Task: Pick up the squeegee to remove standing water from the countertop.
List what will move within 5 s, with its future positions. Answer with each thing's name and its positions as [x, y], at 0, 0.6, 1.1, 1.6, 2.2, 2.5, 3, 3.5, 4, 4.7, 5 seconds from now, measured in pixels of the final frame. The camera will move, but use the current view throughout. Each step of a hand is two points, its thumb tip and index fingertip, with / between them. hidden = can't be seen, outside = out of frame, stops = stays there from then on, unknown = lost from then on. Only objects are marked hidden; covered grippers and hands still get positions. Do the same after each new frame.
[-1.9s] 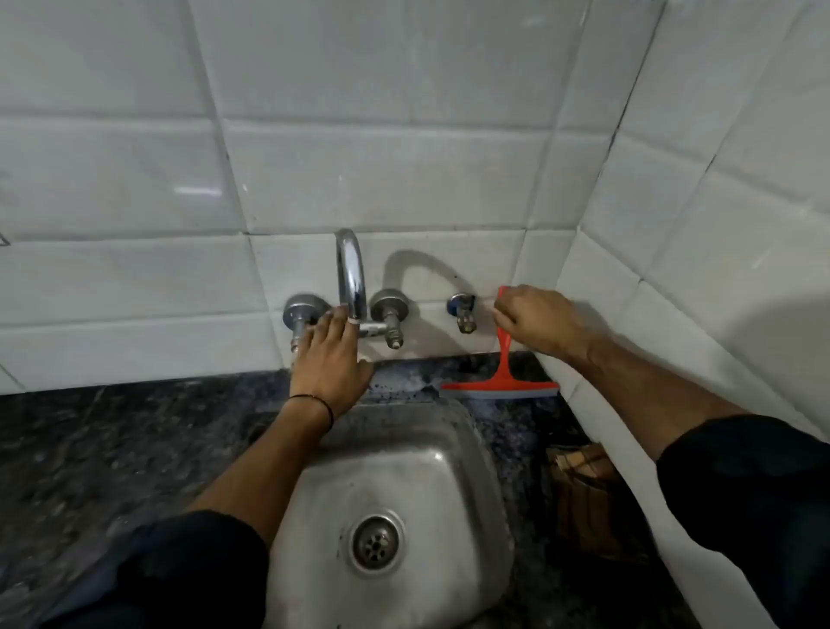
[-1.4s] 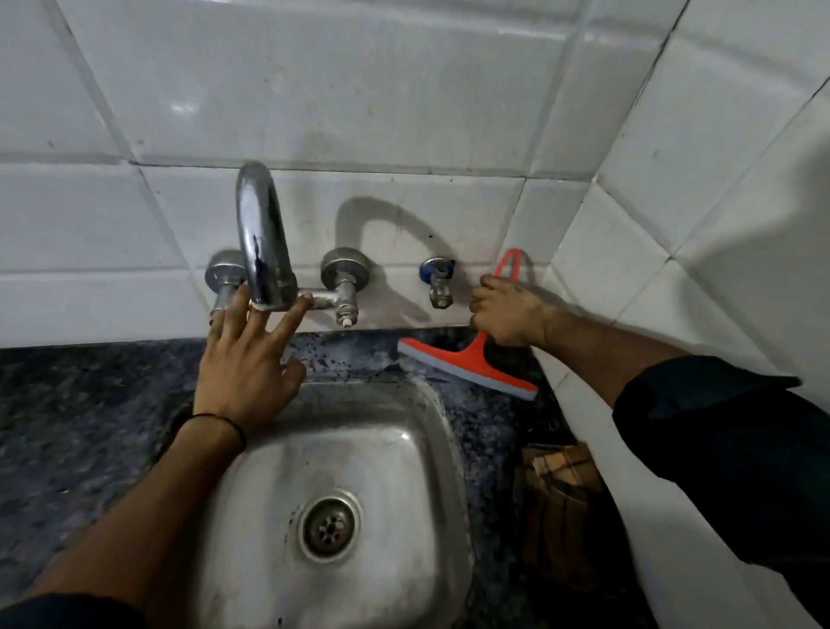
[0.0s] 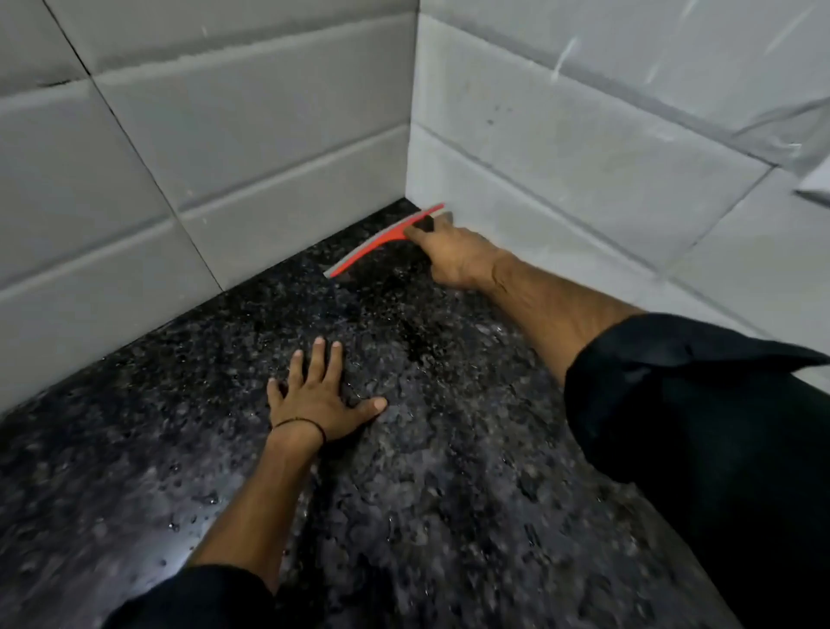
red squeegee with grey blade: [399, 235] [378, 248] [582, 416] [670, 449] [259, 274] [261, 283] [427, 418] [407, 376] [80, 390] [437, 569] [236, 565]
left hand: [386, 399]/[337, 342] [383, 394]/[335, 337] [435, 453]/[385, 387] [392, 506]/[355, 448] [256, 489]/[202, 403] [254, 488]/[203, 397] [268, 506]/[232, 431] [223, 615]/[96, 553] [221, 598]/[90, 542] outside outside
right hand: [439, 264]/[411, 228] [405, 262]/[387, 252] [627, 452]/[578, 418] [681, 512]/[656, 471] [293, 288]/[282, 275] [288, 282]/[283, 278] [477, 426]/[427, 422] [461, 386]/[426, 379] [107, 384]/[113, 373] [500, 577]/[438, 568] [305, 576]/[254, 559]

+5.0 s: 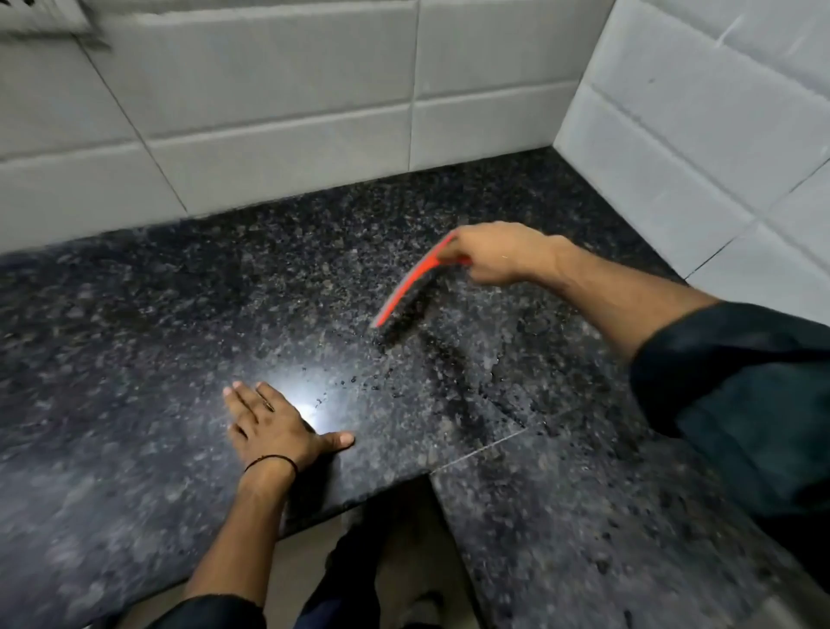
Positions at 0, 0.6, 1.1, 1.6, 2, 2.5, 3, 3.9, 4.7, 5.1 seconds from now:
red squeegee with grey blade: [431, 262] [363, 331] [575, 393] [491, 213] [470, 215] [641, 363] [605, 240] [747, 401] [488, 392] [655, 451]
left hand: [357, 435]/[258, 379] [350, 428]/[247, 377] [449, 403]/[396, 334] [471, 402]/[428, 313] [471, 398]/[431, 308] [478, 398]/[432, 314] [518, 401]/[488, 317] [526, 402]/[491, 318] [455, 508]/[397, 397] [504, 512]/[458, 397]
right hand: [467, 274]/[434, 271] [396, 327]/[386, 324] [634, 383]/[573, 383] [511, 233]/[494, 225] [489, 217]/[481, 211] [683, 380]/[643, 363] [619, 265]/[605, 263] [784, 424]/[765, 415] [515, 401]/[495, 380] [708, 460]/[670, 439]

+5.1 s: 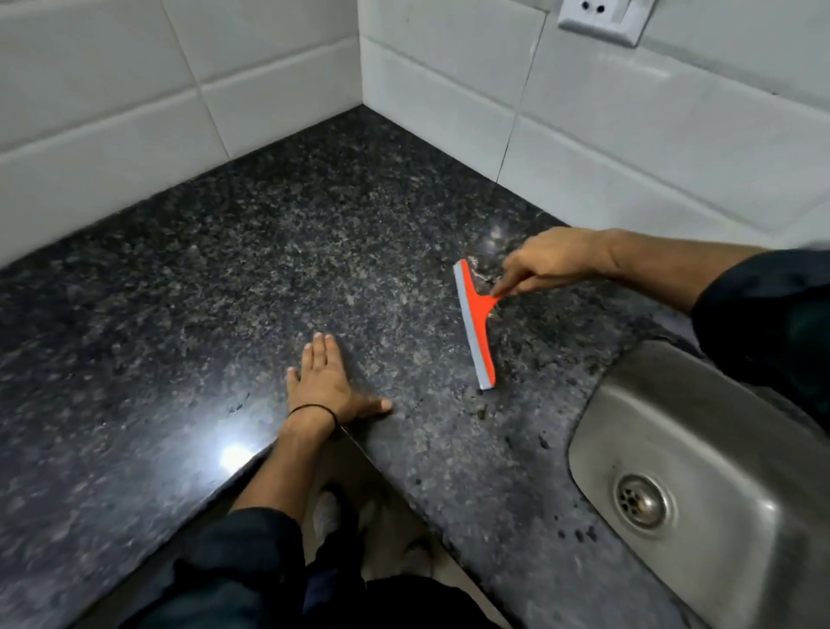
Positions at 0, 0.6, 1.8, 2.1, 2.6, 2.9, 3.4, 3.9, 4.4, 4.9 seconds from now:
red squeegee with grey blade: [482, 306] [479, 195] [667, 269] [668, 266] [644, 322] [666, 314] [432, 225] [586, 334] [509, 346] [534, 391]
left hand: [390, 405]/[325, 332] [441, 365]/[393, 293] [503, 371]/[475, 293] [499, 375]/[474, 297] [501, 374]/[475, 296] [496, 350]/[469, 289] [433, 406]/[378, 327] [433, 406]/[378, 327] [435, 445]/[376, 364] [411, 462]/[365, 387]
right hand: [513, 295]/[491, 293] [508, 203]/[491, 197] [692, 288]/[679, 279] [697, 282]/[694, 279] [675, 335]/[671, 336] [692, 330]/[692, 329] [464, 224]/[453, 225] [636, 340]/[596, 331] [562, 369]/[526, 335] [580, 400]/[550, 373]

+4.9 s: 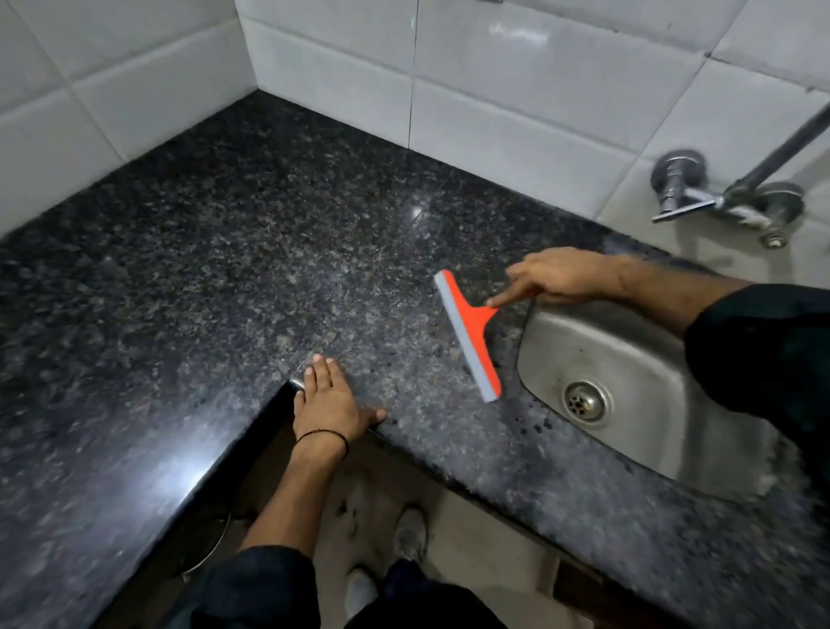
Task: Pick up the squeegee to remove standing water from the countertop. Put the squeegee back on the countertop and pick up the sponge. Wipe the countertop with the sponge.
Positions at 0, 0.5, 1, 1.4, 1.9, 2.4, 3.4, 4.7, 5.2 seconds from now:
red squeegee with grey blade: [477, 318] [488, 334] [619, 358] [657, 342] [765, 343] outside outside stops
brown checked cloth sponge: hidden hidden hidden hidden outside outside outside outside [643, 309]
left hand: [384, 407]/[326, 353] [384, 411]/[324, 356] [377, 396]/[357, 377] [510, 372]/[511, 364] [678, 309]/[665, 304] [777, 275]/[811, 234] [769, 275]/[805, 218] [805, 460]/[799, 451] [571, 311]/[581, 308]
right hand: [514, 310]/[487, 300] [549, 322]/[502, 316] [669, 336]/[647, 316] [723, 359]/[675, 343] outside/[817, 359] outside outside outside [674, 295]/[668, 273]

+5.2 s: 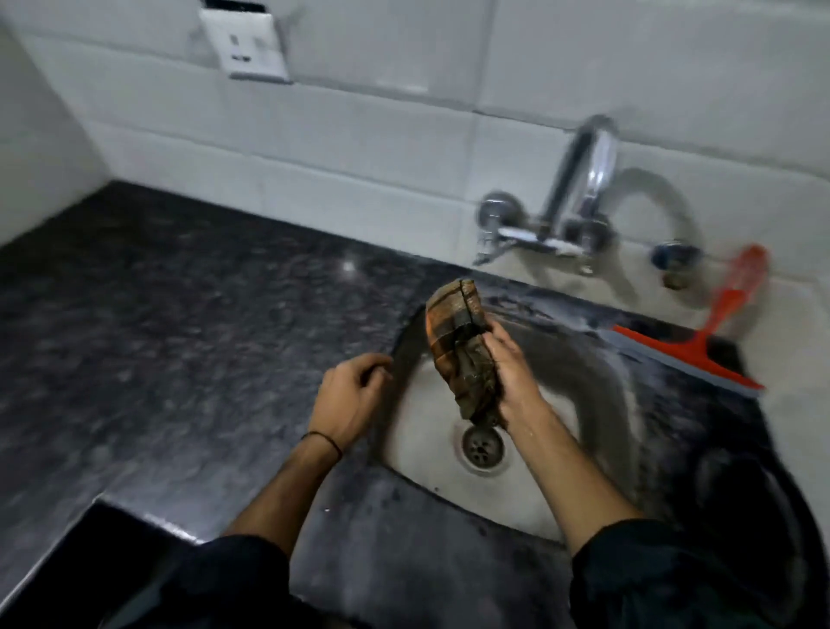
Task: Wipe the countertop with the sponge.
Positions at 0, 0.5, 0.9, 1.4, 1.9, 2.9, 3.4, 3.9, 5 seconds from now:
brown checked cloth sponge: [462, 350] [188, 278] [110, 217] [109, 205] [69, 249] outside outside [93, 262] [173, 290]
left hand: [378, 370]/[392, 363] [98, 308]/[114, 303] [8, 279]/[9, 276] [4, 275]/outside outside outside outside outside [51, 301]/[42, 291]
right hand: [475, 334]/[466, 313] [173, 252]/[156, 255] [90, 208]/[93, 186] [90, 208]/[90, 193] [42, 249]/[48, 244] outside outside [52, 262]/[44, 247] [147, 295]/[134, 280]

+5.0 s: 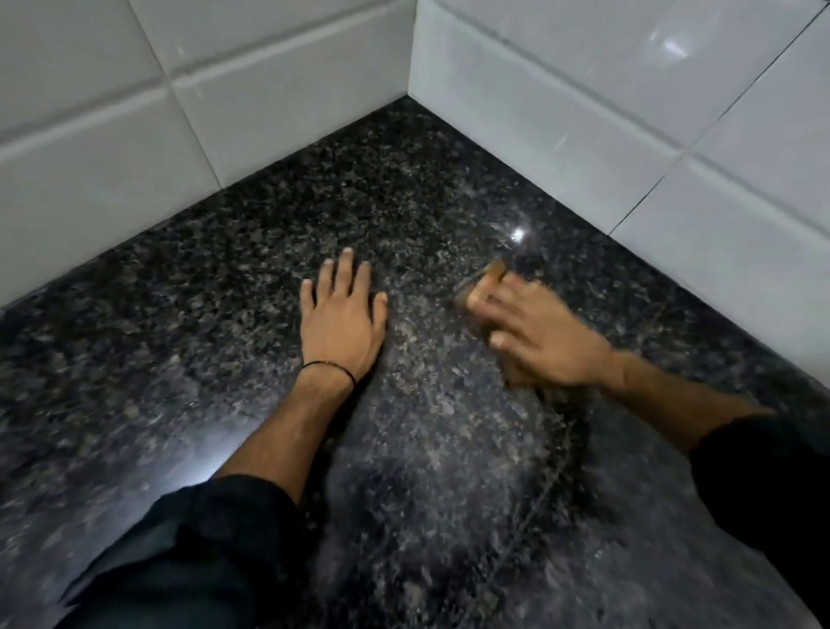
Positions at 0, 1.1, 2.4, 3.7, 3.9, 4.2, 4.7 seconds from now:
brown checked cloth sponge: [506, 322] [526, 255] [748, 395] [635, 439] [557, 608] [598, 404] [570, 586]
left hand: [379, 293]/[362, 264] [374, 272]/[350, 242] [573, 444]/[553, 387] [476, 592]/[449, 518] [354, 603]/[329, 551] [343, 611]/[310, 554] [340, 612]/[307, 554]
right hand: [494, 333]/[474, 296] [518, 265]/[495, 236] [717, 376]/[733, 347] [611, 431]/[627, 382] outside/[519, 561] [570, 400]/[586, 351] [559, 624]/[525, 552]

